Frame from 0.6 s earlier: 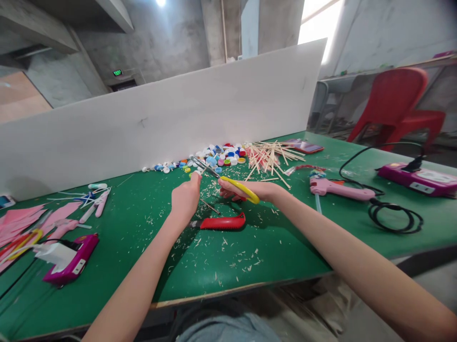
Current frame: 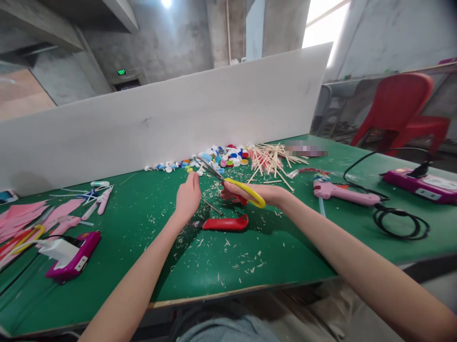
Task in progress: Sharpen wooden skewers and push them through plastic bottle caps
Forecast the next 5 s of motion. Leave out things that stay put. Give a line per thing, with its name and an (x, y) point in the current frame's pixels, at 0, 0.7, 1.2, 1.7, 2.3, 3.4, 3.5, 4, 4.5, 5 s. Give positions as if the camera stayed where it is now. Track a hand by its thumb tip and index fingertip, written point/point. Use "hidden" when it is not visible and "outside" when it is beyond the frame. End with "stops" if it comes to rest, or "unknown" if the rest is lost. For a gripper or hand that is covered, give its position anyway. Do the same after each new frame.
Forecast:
scissors with yellow and red handles: (228, 183) (243, 191) (247, 200) stops
short wooden skewer: (196, 172) (196, 178) (214, 186) (215, 190) (217, 193) (217, 192) (217, 188) (210, 186) stops
light blue bottle cap: (221, 171) (221, 171) (221, 171) (226, 186) hidden hidden hidden (228, 190) (225, 195) (225, 196)
left hand: (197, 174)/(199, 179) (196, 182)/(198, 186) (209, 192)/(206, 196) (212, 196)/(208, 197) (215, 199)/(209, 200) (215, 196)/(207, 199) (215, 194)/(209, 197) (208, 191)/(203, 196) stops
right hand: (222, 184)/(218, 191) (246, 199)/(250, 186) (242, 187)/(247, 186) (226, 191)/(220, 185) (225, 193)/(227, 194) (223, 190)/(225, 190) (223, 187)/(224, 188) (223, 188)/(223, 190) (222, 186)/(225, 195) (227, 191)/(224, 192)

